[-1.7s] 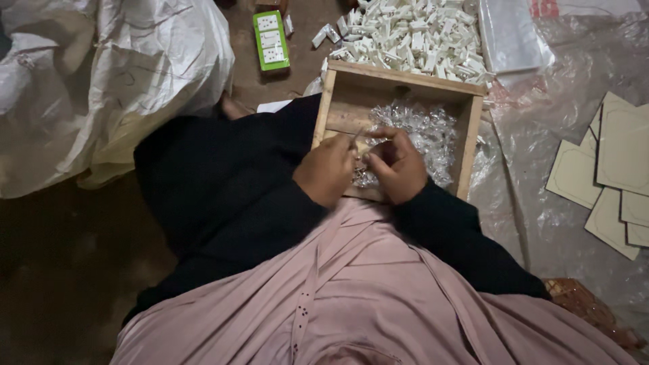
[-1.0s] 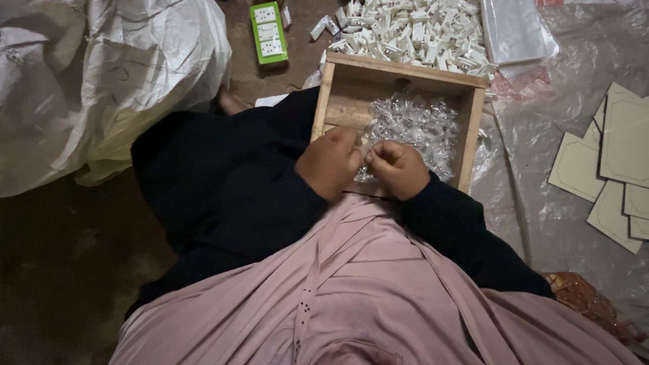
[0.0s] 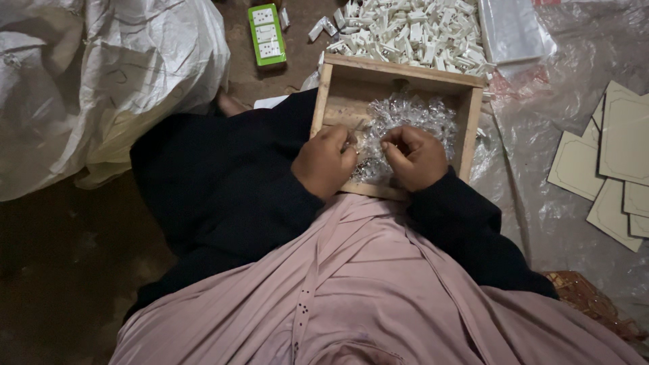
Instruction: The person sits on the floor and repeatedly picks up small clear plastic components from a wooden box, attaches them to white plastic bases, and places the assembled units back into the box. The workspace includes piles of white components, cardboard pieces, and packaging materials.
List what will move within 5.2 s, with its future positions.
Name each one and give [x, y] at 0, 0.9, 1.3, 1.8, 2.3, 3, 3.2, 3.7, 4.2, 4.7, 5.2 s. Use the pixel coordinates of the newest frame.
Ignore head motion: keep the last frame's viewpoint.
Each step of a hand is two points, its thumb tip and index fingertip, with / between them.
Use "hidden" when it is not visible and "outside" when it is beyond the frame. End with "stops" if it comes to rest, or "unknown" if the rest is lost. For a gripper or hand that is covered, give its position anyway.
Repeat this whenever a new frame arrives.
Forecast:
thin metal pin tool: [357, 127] [353, 136] [358, 142] [347, 134] [353, 136] [348, 136] [351, 137] [357, 127] [363, 137] [363, 141] hidden
small translucent plastic component: hidden hidden hidden hidden hidden hidden hidden [366, 145] [374, 134] [369, 141] [355, 144]
left hand: [352, 147]/[348, 139] [360, 160]/[360, 157] [365, 163]/[359, 160] [364, 157]/[357, 143] [360, 154]/[358, 145] [360, 148]/[357, 149] [362, 155]/[358, 149] [359, 146]/[356, 144] [356, 153]/[351, 152] [355, 155]/[355, 148] [344, 157]/[344, 150]
right hand: [385, 145]/[385, 145] [506, 112]/[507, 92] [374, 130]/[376, 123] [375, 140]/[372, 135] [368, 151]/[370, 146] [371, 148]/[373, 145] [369, 149]/[372, 144] [365, 148]/[364, 146] [377, 133]/[376, 137] [375, 134]/[370, 134] [362, 143]/[360, 135]

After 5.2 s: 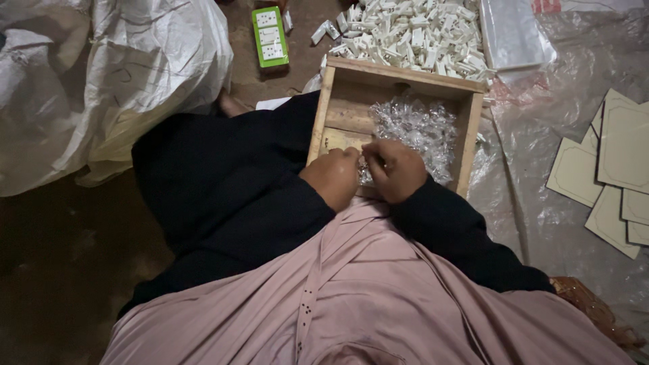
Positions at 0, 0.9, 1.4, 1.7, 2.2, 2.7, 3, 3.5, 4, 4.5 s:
left hand: [351, 168]/[351, 161] [359, 158]/[353, 153] [360, 159]/[353, 153] [361, 157]/[353, 146] [367, 155]/[367, 148] [362, 159]/[358, 153] [319, 97]/[316, 98] [372, 154]/[367, 150] [374, 164]/[370, 150] [357, 151]/[354, 144]
right hand: [368, 155]/[367, 147] [370, 158]/[374, 165] [372, 160]/[375, 166] [373, 161]/[377, 167] [373, 156]/[375, 150] [378, 163]/[381, 162] [369, 194]/[369, 190] [382, 163]/[384, 158] [388, 157]/[382, 162] [374, 176]/[366, 166]

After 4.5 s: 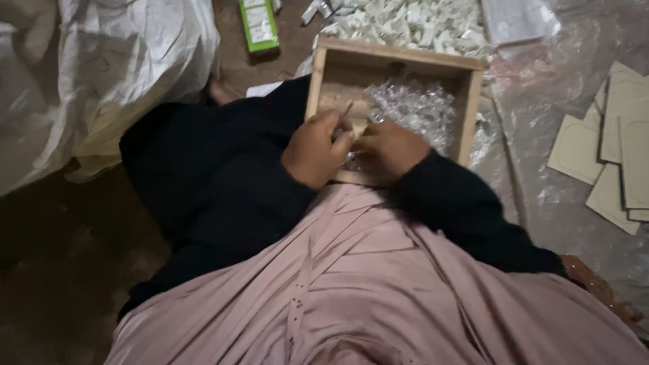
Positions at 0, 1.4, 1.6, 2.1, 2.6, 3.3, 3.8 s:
thin metal pin tool: [347, 109] hidden hidden hidden hidden [354, 114] [356, 121]
left hand: [346, 136]/[342, 128] [344, 146]/[344, 139] [347, 142]/[345, 141] [350, 150]/[346, 144] [346, 140]/[342, 134] [355, 139]/[352, 131] [356, 141]/[353, 134]
right hand: [364, 160]/[356, 151] [353, 145]/[353, 146] [354, 145]/[350, 138] [354, 150]/[351, 152] [357, 151]/[360, 151] [376, 133]/[379, 135] [369, 135]/[371, 131]

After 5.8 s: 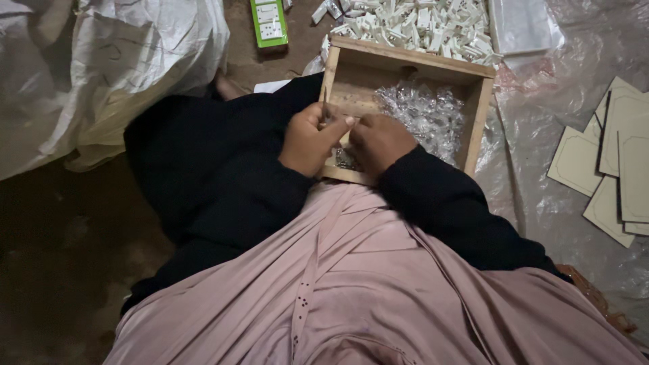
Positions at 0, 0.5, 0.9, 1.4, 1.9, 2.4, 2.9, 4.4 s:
thin metal pin tool: [324, 99] [336, 111] [345, 121] [350, 111] [354, 118] [356, 119] [358, 115] hidden
left hand: [347, 121]/[341, 123] [352, 141]/[349, 131] [356, 147]/[351, 141] [361, 134]/[352, 127] [363, 133]/[361, 121] [361, 135]/[352, 131] [358, 136]/[348, 136] [357, 144]/[354, 139]
right hand: [353, 148]/[355, 142] [369, 142]/[373, 137] [365, 143]/[367, 142] [381, 132]/[379, 132] [380, 133]/[379, 124] [376, 138]/[378, 135] [377, 135]/[370, 135] [366, 132]/[364, 136]

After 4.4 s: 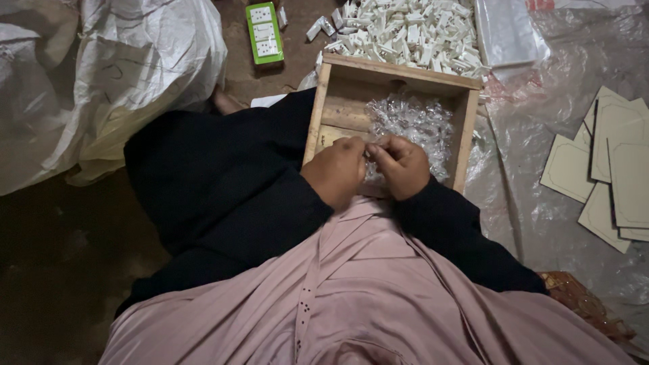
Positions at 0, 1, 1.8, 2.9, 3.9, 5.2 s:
thin metal pin tool: hidden [378, 131] [373, 127] [350, 123] [302, 124] [344, 122]
left hand: [362, 159]/[358, 154] [371, 149]/[371, 139] [374, 150]/[364, 145] [358, 140]/[354, 141] [328, 145]/[324, 142] [360, 142]/[359, 143]
right hand: [370, 147]/[368, 151] [381, 159]/[382, 161] [384, 154]/[388, 150] [361, 151]/[360, 148] [336, 169]/[334, 161] [369, 151]/[365, 148]

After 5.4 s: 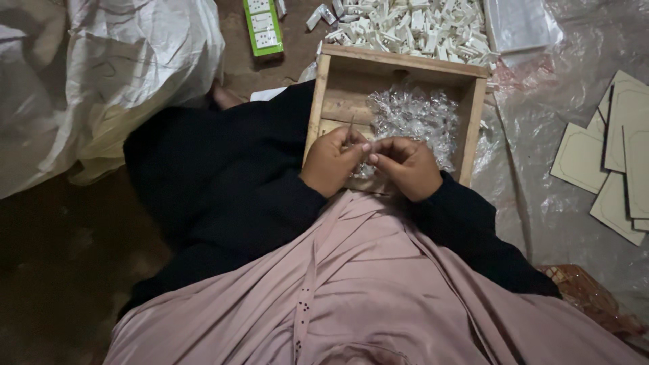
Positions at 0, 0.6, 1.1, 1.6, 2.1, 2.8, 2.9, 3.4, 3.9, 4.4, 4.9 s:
thin metal pin tool: [351, 124] hidden hidden hidden hidden hidden hidden [386, 143] [377, 148] [380, 142] [327, 94]
small clear plastic piece: hidden hidden hidden hidden [373, 152] [368, 153] [366, 152] [394, 138] [388, 141] [373, 149] hidden
left hand: [366, 146]/[364, 148] [198, 53]/[219, 60] outside [330, 103]/[336, 86] [364, 153]/[363, 148] [362, 155]/[359, 150] [362, 154]/[359, 149] [359, 173]/[374, 142] [362, 168]/[362, 159] [366, 164]/[359, 156] [328, 127]/[325, 116]
right hand: [375, 157]/[370, 152] [387, 155]/[383, 151] [392, 154]/[385, 150] [388, 150]/[384, 145] [383, 155]/[371, 140] [375, 162]/[371, 147] [372, 160]/[368, 154] [404, 134]/[392, 133] [393, 142]/[384, 139] [376, 152]/[376, 131] [370, 173]/[370, 178]

